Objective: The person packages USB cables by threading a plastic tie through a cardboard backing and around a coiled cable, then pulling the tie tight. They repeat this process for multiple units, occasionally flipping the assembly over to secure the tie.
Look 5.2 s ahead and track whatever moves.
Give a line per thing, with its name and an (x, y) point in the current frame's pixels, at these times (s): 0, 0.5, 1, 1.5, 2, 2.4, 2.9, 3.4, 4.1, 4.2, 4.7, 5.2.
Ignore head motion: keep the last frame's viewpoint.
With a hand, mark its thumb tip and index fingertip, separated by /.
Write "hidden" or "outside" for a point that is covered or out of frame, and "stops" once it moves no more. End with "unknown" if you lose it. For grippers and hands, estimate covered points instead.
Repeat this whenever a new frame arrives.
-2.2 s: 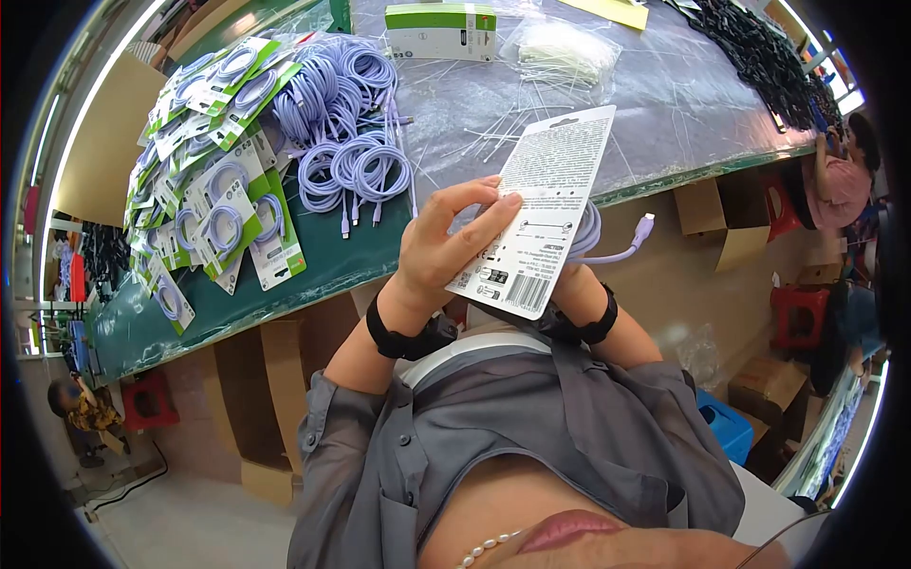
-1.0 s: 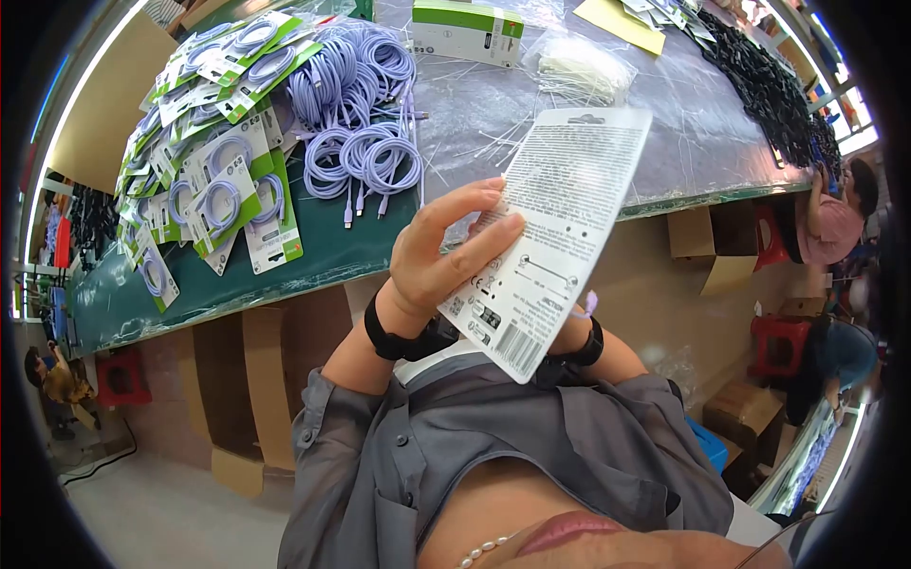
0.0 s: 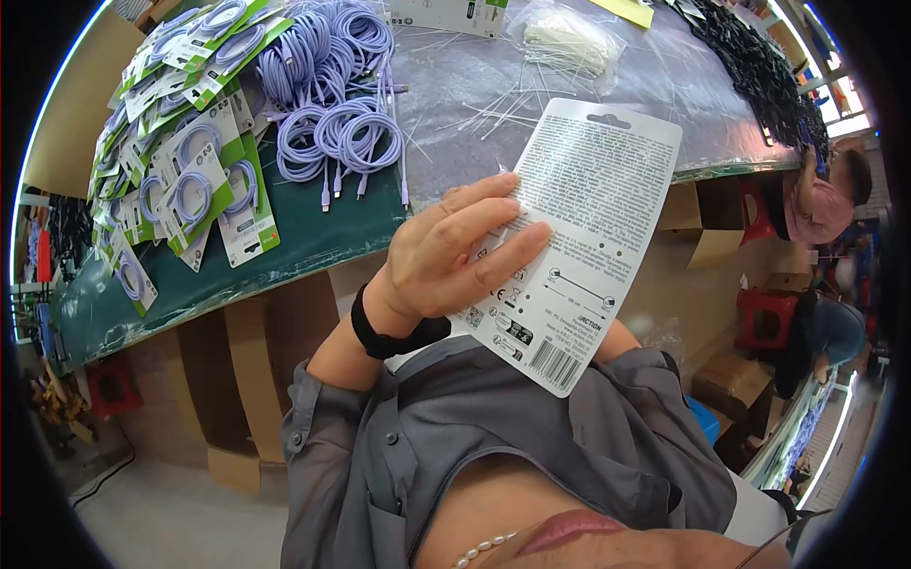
green and white cardboard backing card: (575, 242) (447, 126) (453, 147) (455, 151) (455, 148) (459, 151) (460, 156) (461, 158) (468, 162) (473, 166) (445, 163) (473, 183)
coiled lavender USB cable: hidden (477, 145) (468, 149) (472, 158) (471, 153) (476, 160) (479, 164) (481, 167) (491, 171) (492, 172) (444, 164) (467, 184)
white plastic zip tie: hidden (478, 188) (495, 168) (476, 169) (476, 177) (484, 179) (483, 182) (483, 183) (485, 189) (480, 191) (454, 203) (466, 219)
left hand: (519, 250)/(542, 224) (453, 158)/(437, 136) (461, 185)/(446, 151) (461, 186)/(442, 153) (459, 186)/(442, 155) (464, 187)/(448, 158) (467, 191)/(448, 159) (469, 195)/(443, 160) (477, 197)/(470, 186) (481, 198)/(473, 189) (440, 195)/(436, 168) (461, 214)/(461, 192)
right hand: (523, 210)/(496, 184) (494, 209)/(501, 202) (496, 178)/(501, 160) (496, 184)/(495, 176) (500, 187)/(499, 180) (509, 189)/(509, 181) (508, 190)/(510, 185) (506, 191)/(507, 186) (505, 194)/(505, 184) (499, 193)/(501, 185) (541, 151)/(534, 139) (474, 221)/(469, 190)

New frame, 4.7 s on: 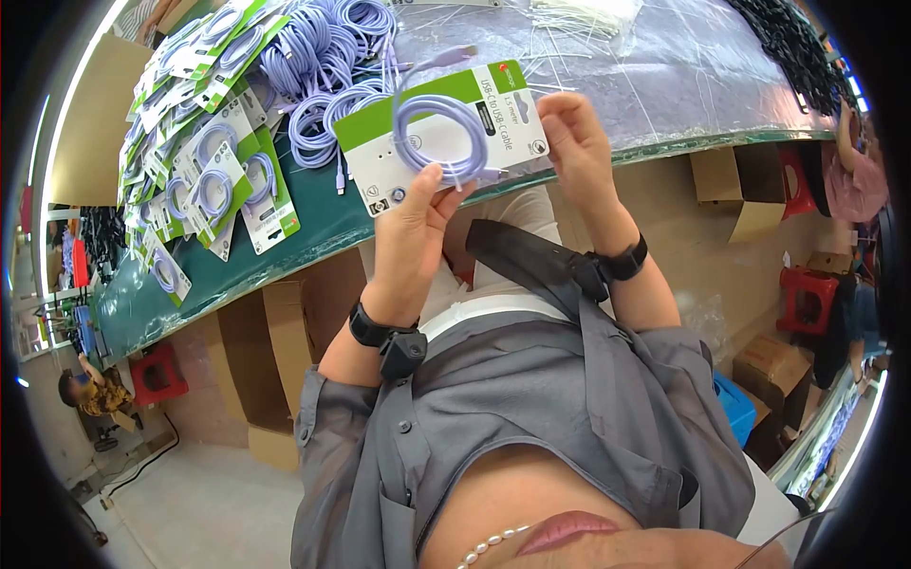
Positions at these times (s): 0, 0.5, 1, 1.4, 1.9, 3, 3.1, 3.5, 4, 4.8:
green and white cardboard backing card: (443, 137) (479, 155) (435, 135) (447, 149) (449, 152) (477, 147) (475, 142) (451, 128) (455, 138) (454, 148)
coiled lavender USB cable: (440, 138) (468, 156) (428, 129) (453, 139) (452, 147) (453, 144) (454, 139) (442, 122) (452, 130) (455, 143)
white plastic zip tie: (454, 176) (475, 192) (441, 165) (462, 176) (459, 182) hidden hidden (452, 157) (456, 167) (467, 176)
left hand: (436, 170)/(435, 142) (462, 188)/(464, 165) (423, 165)/(427, 143) (439, 177)/(436, 148) (447, 183)/(441, 151) (452, 177)/(460, 158) (453, 177)/(462, 155) (451, 165)/(453, 148) (466, 173)/(455, 146) (466, 182)/(461, 154)
right hand: (548, 115)/(538, 104) (488, 194)/(479, 162) (528, 166)/(526, 156) (512, 182)/(488, 155) (509, 194)/(483, 169) (476, 181)/(472, 147) (475, 184)/(469, 145) (502, 240)/(501, 230) (488, 180)/(474, 151) (479, 186)/(452, 104)

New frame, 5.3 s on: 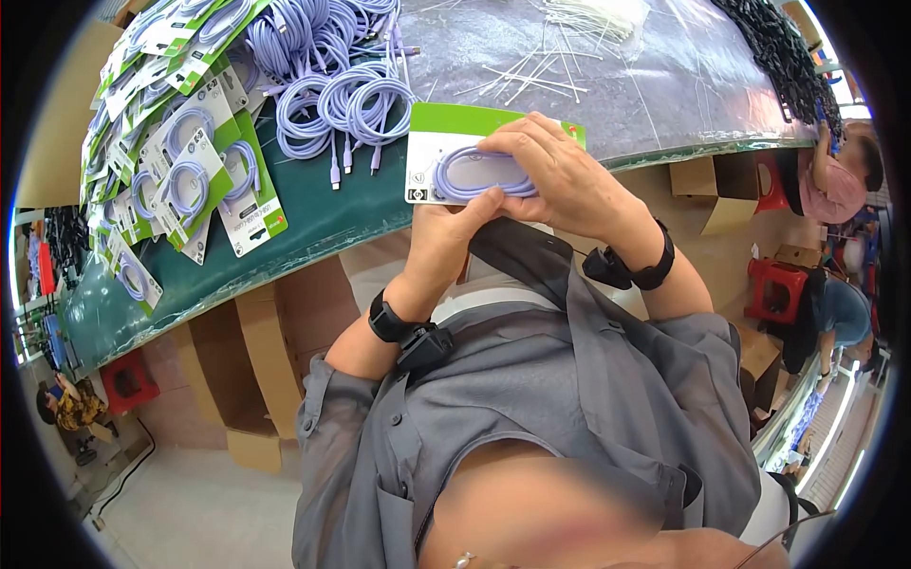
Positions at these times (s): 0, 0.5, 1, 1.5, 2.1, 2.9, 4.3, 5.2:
green and white cardboard backing card: (494, 156) (482, 146) (480, 152) (476, 144) (500, 165) (494, 139) (452, 129) (437, 145)
coiled lavender USB cable: (484, 172) (466, 147) (481, 149) (466, 141) (490, 174) (502, 151) (472, 122) (450, 135)
white plastic zip tie: hidden hidden hidden hidden hidden (538, 157) (457, 92) (440, 99)
left hand: (494, 190)/(480, 152) (464, 166)/(471, 146) (478, 177)/(478, 147) (465, 174)/(460, 144) (473, 211)/(475, 172) (402, 169)/(444, 132) (437, 152)/(440, 125) (419, 170)/(399, 135)
right hand: (507, 200)/(488, 143) (510, 188)/(516, 172) (529, 193)/(535, 186) (581, 153)/(588, 143) (495, 204)/(494, 156) (556, 99)/(523, 106) (490, 160)/(479, 109) (523, 119)/(528, 109)

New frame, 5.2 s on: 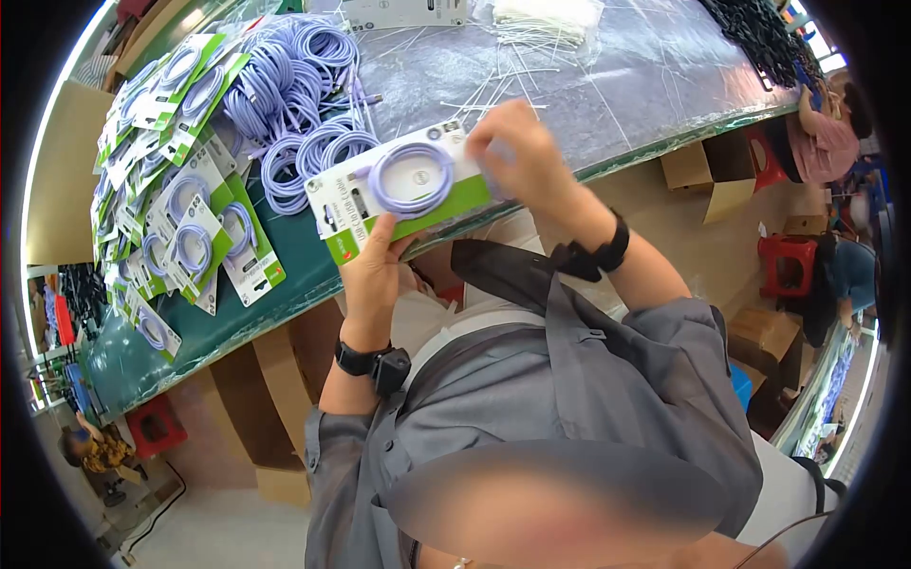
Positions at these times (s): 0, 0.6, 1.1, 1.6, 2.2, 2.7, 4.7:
green and white cardboard backing card: (401, 189) (405, 180) (401, 114) (344, 108) (349, 111) (395, 116) (508, 215)
coiled lavender USB cable: (411, 178) (401, 178) (380, 123) hidden hidden (383, 121) hidden
white plastic zip tie: (397, 147) (382, 151) (393, 136) (410, 115) (415, 119) (434, 113) (501, 150)
white plastic zip tie: hidden (512, 85) (513, 103) (409, 169) (413, 171) (416, 172) hidden
left hand: (386, 216)/(367, 185) (373, 219)/(375, 198) (360, 173)/(382, 157) (354, 174)/(364, 162) (361, 182)/(374, 167) (381, 179)/(397, 158) (468, 226)/(470, 200)
right hand: (474, 152)/(476, 142) (531, 85)/(538, 84) (554, 99)/(554, 97) (462, 165)/(464, 162) unknown

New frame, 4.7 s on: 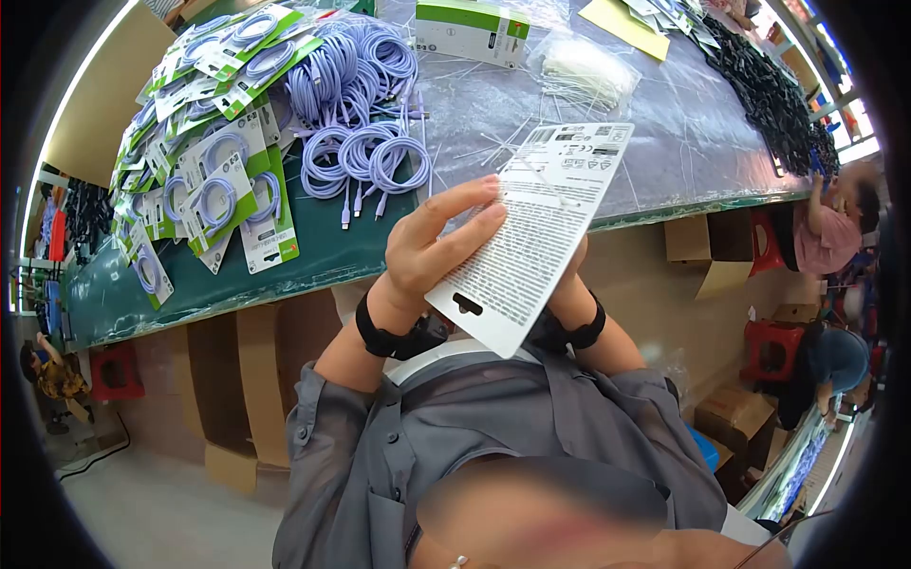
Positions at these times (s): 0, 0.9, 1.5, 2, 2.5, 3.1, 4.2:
green and white cardboard backing card: (532, 230) (556, 256) (475, 173) (504, 222) (510, 179) (505, 187) (486, 168)
coiled lavender USB cable: hidden hidden (515, 172) (527, 212) (520, 179) (518, 188) (491, 184)
white plastic zip tie: (538, 176) (565, 194) (499, 148) (507, 162) (500, 142) (497, 155) (525, 171)
white plastic zip tie: hidden hidden (525, 202) (516, 215) (508, 226) (515, 225) (456, 187)
left hand: (496, 234)/(505, 210) (516, 249)/(529, 228) (482, 208)/(455, 163) (498, 235)/(494, 210) (473, 209)/(493, 194) (475, 219)/(496, 202) (446, 194)/(461, 175)
right hand: (499, 225)/(505, 200) (526, 238)/(534, 214) (544, 222)/(548, 210) (539, 226)/(543, 215) (539, 203)/(546, 184) (512, 212)/(511, 197) (513, 211)/(510, 182)

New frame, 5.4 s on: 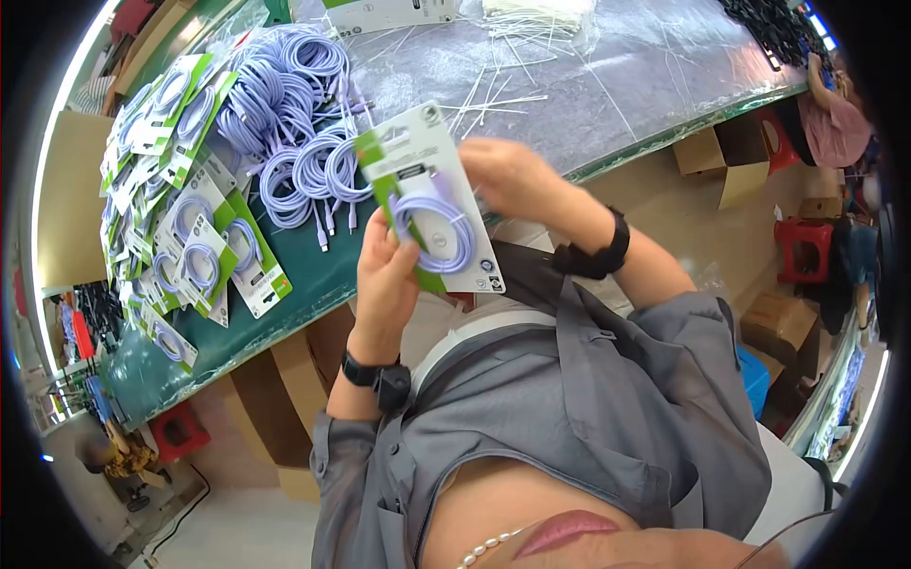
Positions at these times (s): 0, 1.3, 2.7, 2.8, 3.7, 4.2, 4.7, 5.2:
green and white cardboard backing card: (427, 203) (417, 160) (416, 153) (421, 158) (405, 151) (561, 249) (570, 287) (591, 309)
coiled lavender USB cable: (433, 232) (412, 165) (407, 160) (407, 160) (441, 171) hidden hidden hidden
white plastic zip tie: (458, 219) hidden (467, 131) (468, 131) (469, 133) (497, 143) (540, 163) (578, 183)
white plastic zip tie: hidden hidden (457, 183) (459, 184) (403, 194) (427, 243) (437, 278) (456, 309)
white plastic zip tie: hidden (524, 133) (449, 200) (449, 200) (485, 217) (455, 175) hidden hidden
left hand: (417, 238)/(401, 194) (403, 198)/(413, 165) (401, 195)/(429, 181) (402, 197)/(431, 180) (446, 210)/(412, 162) (463, 241)/(473, 229) (482, 260)/(486, 252) (501, 269)/(506, 265)
right hand: (466, 179)/(446, 169) (539, 137)/(534, 127) (489, 200)/(488, 197) (488, 202)/(487, 198) (512, 224)/(497, 219) (528, 230)/(509, 171) (529, 250)/(530, 179) (519, 258)/(535, 195)

